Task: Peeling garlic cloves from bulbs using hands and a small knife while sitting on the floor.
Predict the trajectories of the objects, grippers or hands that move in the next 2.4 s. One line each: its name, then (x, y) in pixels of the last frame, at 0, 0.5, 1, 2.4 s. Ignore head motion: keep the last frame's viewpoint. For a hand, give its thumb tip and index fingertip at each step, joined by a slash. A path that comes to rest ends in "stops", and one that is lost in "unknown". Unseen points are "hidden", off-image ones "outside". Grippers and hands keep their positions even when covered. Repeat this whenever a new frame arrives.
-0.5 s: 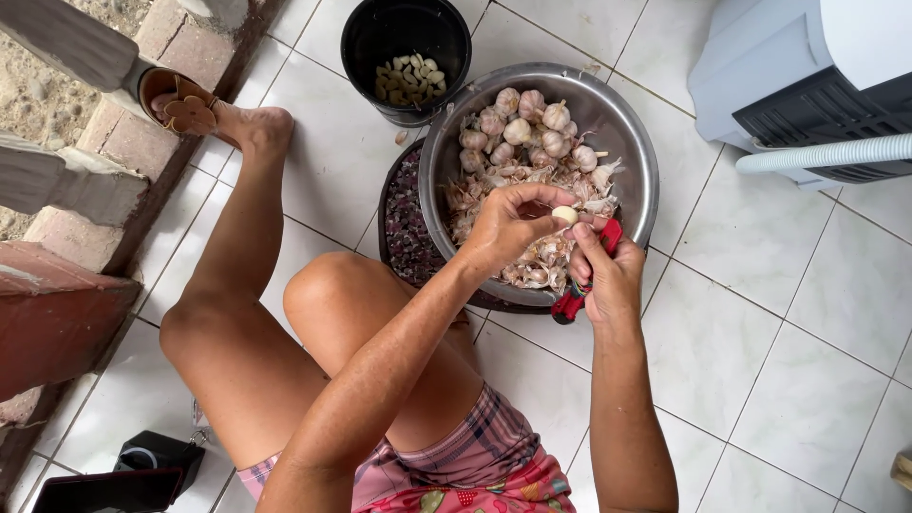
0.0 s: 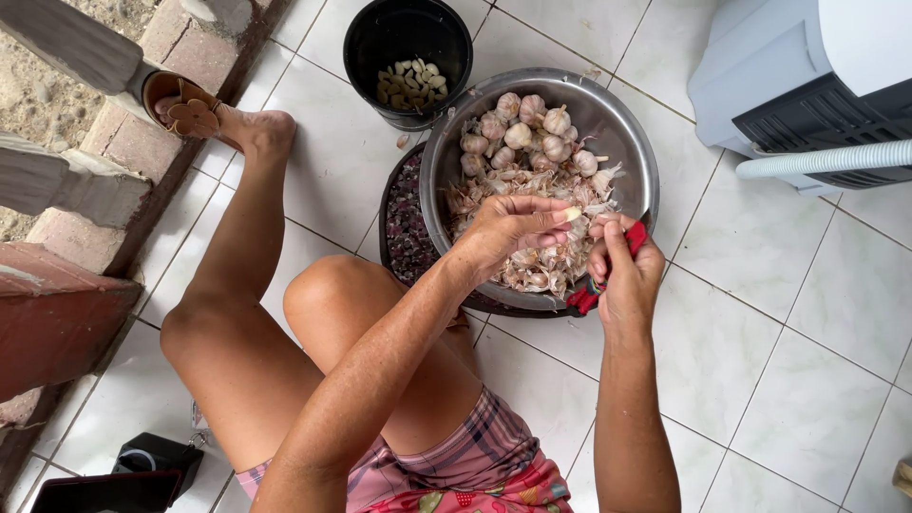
peeled garlic clove: (570, 214) (569, 224) (541, 173) hidden
small red-handled knife: (613, 264) (607, 260) (604, 260) (601, 198)
garlic bulb: (584, 162) (584, 162) (584, 162) (550, 190)
left hand: (562, 219)/(564, 207) (565, 226)/(565, 215) (536, 183)/(539, 196) (539, 168)/(535, 173)
right hand: (615, 221)/(605, 217) (612, 215)/(601, 221) (597, 225)/(592, 230) (560, 207)/(591, 142)

